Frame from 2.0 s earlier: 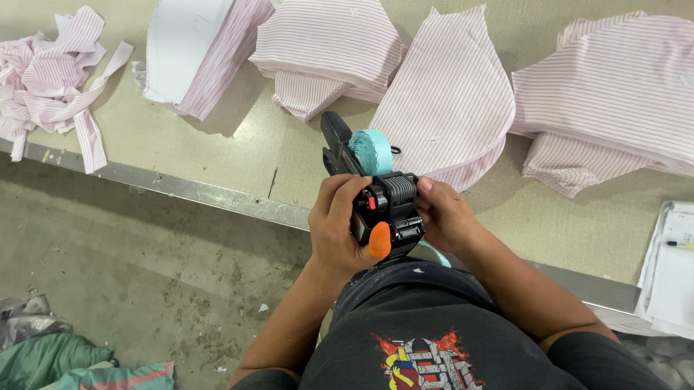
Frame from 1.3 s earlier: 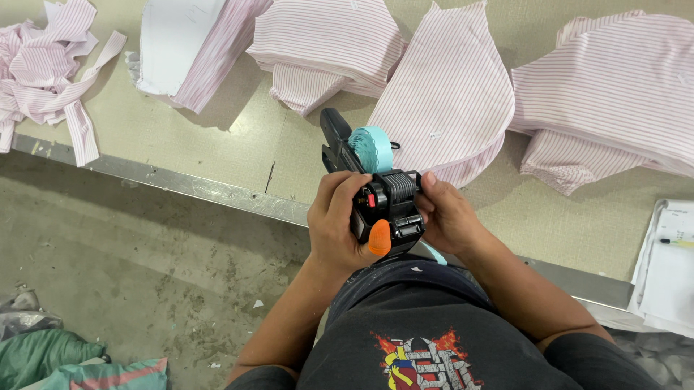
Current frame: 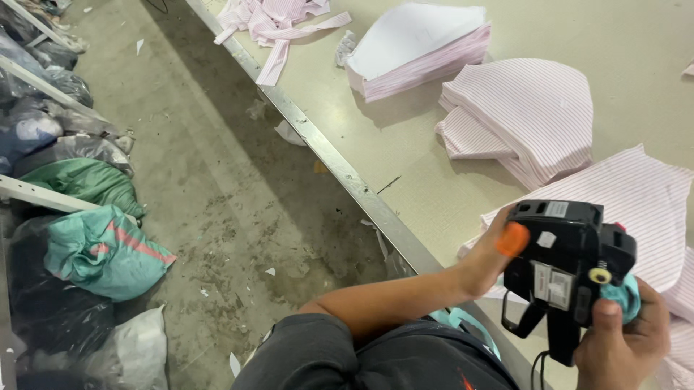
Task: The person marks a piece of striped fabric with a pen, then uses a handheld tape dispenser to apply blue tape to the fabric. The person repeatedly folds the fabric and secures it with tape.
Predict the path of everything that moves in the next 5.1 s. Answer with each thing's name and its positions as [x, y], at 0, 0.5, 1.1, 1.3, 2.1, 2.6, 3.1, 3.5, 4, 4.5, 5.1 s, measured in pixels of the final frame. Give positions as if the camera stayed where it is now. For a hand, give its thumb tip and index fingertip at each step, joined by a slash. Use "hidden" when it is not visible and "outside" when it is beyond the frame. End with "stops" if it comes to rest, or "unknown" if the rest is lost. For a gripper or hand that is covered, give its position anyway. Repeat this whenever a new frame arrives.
black label gun with blue tape roll: [566, 269] [557, 266] [562, 263] [592, 287] [634, 329] [570, 284] [540, 252] [544, 255] [568, 299] [608, 349] [619, 370]
stack of pink striped fabric pieces: [623, 211] [623, 211] [623, 211] [623, 211] [623, 211] [623, 211] [623, 211] [623, 211] [623, 211] [623, 211] [600, 235]
left hand: [511, 222]/[542, 216] [542, 227]/[543, 205] [542, 206]/[549, 189] [568, 224]/[574, 211] [620, 279]/[614, 249] [568, 242]/[574, 224] [537, 213]/[553, 205] [537, 207]/[550, 203] [545, 220]/[559, 221] [526, 269]/[530, 243] [517, 269]/[507, 267]
right hand: [596, 296]/[618, 286] [573, 322]/[612, 330] [624, 311]/[652, 318] [621, 312]/[655, 318] [638, 372]/[690, 382] [594, 353]/[663, 362] [549, 324]/[598, 331] [562, 312]/[612, 319] [520, 315]/[528, 317] [553, 348]/[556, 376] [585, 387]/[614, 385]

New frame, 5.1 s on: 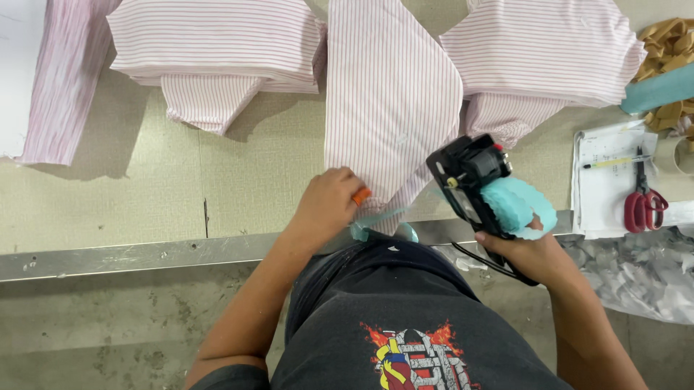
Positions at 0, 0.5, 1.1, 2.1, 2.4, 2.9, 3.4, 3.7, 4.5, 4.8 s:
black label gun with blue tape roll: [483, 195] [475, 193] [445, 158] [476, 183] [510, 195] [633, 378] [455, 187] [476, 164] [466, 154] [484, 185]
left hand: [367, 192]/[359, 192] [361, 184]/[355, 183] [370, 184]/[357, 185] [357, 185]/[359, 178] [379, 191]/[362, 184] [355, 160]/[356, 167] [378, 198]/[365, 191] [367, 189]/[367, 184] [375, 191]/[363, 184] [369, 187]/[364, 185]
right hand: [478, 234]/[487, 205] [458, 231]/[479, 207] [435, 200]/[459, 204] [451, 222]/[473, 214] [492, 232]/[509, 220] [621, 356]/[615, 374] [436, 228]/[455, 215] [439, 202]/[462, 218] [444, 186]/[454, 191] [468, 227]/[494, 211]

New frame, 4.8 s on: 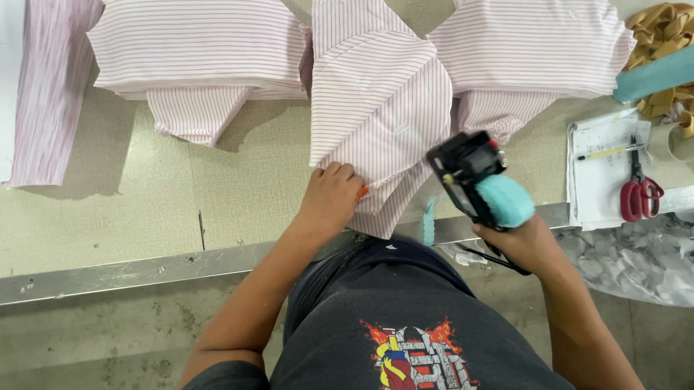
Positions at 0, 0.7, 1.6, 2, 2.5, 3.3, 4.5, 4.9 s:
black label gun with blue tape roll: [477, 184] [499, 189] [505, 176] stops
left hand: [362, 192]/[357, 190] [307, 113]/[301, 108] [389, 155]/[387, 126] [394, 150]/[395, 140] [392, 153]/[397, 152] [398, 163]/[401, 155] [333, 157]/[344, 142] [393, 155]/[395, 132]
right hand: [463, 229]/[488, 211] [482, 217]/[501, 220] [402, 130]/[401, 128] [410, 141]/[413, 141] [402, 143]/[402, 147] [409, 154]/[411, 157] [446, 88]/[451, 83] [403, 133]/[401, 125]

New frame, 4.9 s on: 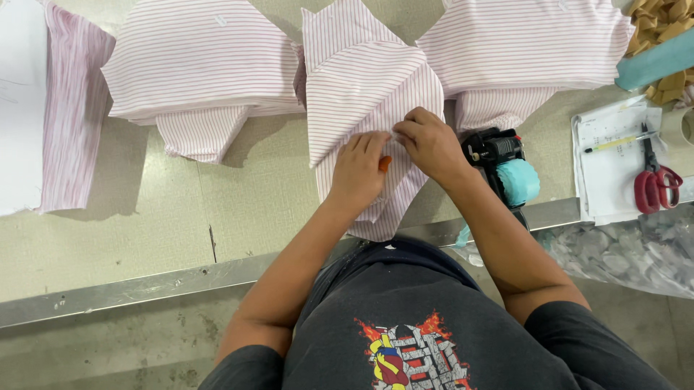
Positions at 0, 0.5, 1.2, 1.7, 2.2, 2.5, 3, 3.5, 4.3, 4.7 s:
black label gun with blue tape roll: [503, 171] [503, 171] [503, 171] [503, 171] [503, 171] [503, 171] [503, 171] [503, 171] [443, 184] [444, 156]
left hand: [390, 160]/[390, 136] [396, 152]/[391, 140] [359, 134]/[363, 134] [354, 158]/[367, 157] [415, 191]/[429, 188] [404, 173]/[404, 146] [429, 169]/[435, 134] [358, 196]/[352, 195] [380, 211]/[368, 169] [379, 210]/[368, 171]
right hand: [399, 137]/[396, 129] [404, 145]/[409, 144] [400, 145]/[406, 144] [391, 135]/[396, 97] [434, 192]/[442, 192] [485, 195]/[490, 199] [418, 213]/[435, 200] [537, 208]/[560, 207] [429, 217]/[447, 209] [426, 200]/[453, 199]

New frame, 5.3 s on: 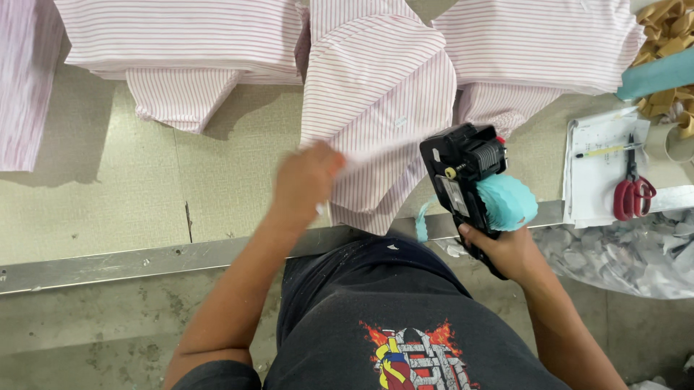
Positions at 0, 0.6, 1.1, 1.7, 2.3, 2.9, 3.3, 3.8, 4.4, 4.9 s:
black label gun with blue tape roll: [475, 184] [454, 167] [469, 171] [451, 151] [482, 173] [454, 145] [491, 176] [491, 172] [463, 141] [492, 159]
left hand: [335, 168]/[334, 161] [358, 185]/[355, 186] [341, 146]/[318, 118] [379, 194]/[371, 182] [354, 186]/[355, 181] [364, 184]/[353, 182] [364, 197]/[363, 186] [364, 180]/[357, 179] [366, 187]/[351, 187] [311, 126]/[311, 122]
right hand: [457, 228]/[477, 214] [432, 210]/[457, 196] [444, 216]/[464, 211] [439, 201]/[464, 200] [459, 221]/[488, 203] [428, 186]/[456, 190] [462, 225]/[481, 214] [450, 222]/[461, 211] [430, 191]/[448, 180] [463, 202]/[477, 207]

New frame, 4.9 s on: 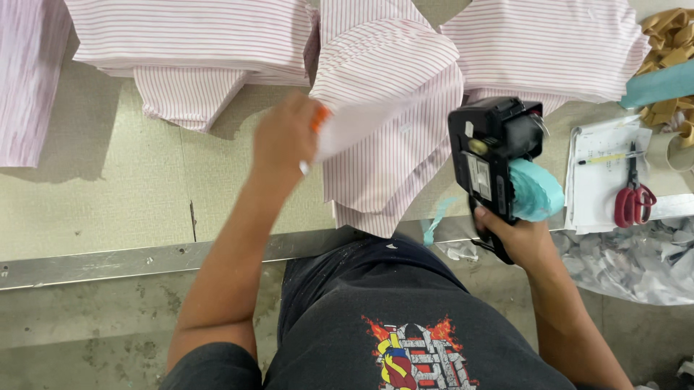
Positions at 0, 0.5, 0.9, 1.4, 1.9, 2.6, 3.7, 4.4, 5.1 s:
black label gun with blue tape roll: [497, 165] [460, 180] [488, 171] [469, 190] [473, 156] [493, 174] [465, 155] [489, 164] [445, 162]
left hand: [317, 128]/[318, 124] [368, 185]/[357, 173] [314, 126]/[311, 123] [372, 201]/[355, 184] [294, 104]/[291, 98] [325, 139]/[329, 141] [302, 93]/[301, 89] [309, 118]/[315, 111] [360, 180]/[355, 162]
right hand: [467, 207]/[481, 212] [462, 228]/[488, 229] [464, 213]/[478, 215] [465, 238]/[492, 238] [450, 210]/[474, 190] [478, 220]/[487, 219] [456, 208]/[469, 187] [463, 209]/[490, 191] [444, 212]/[471, 207]

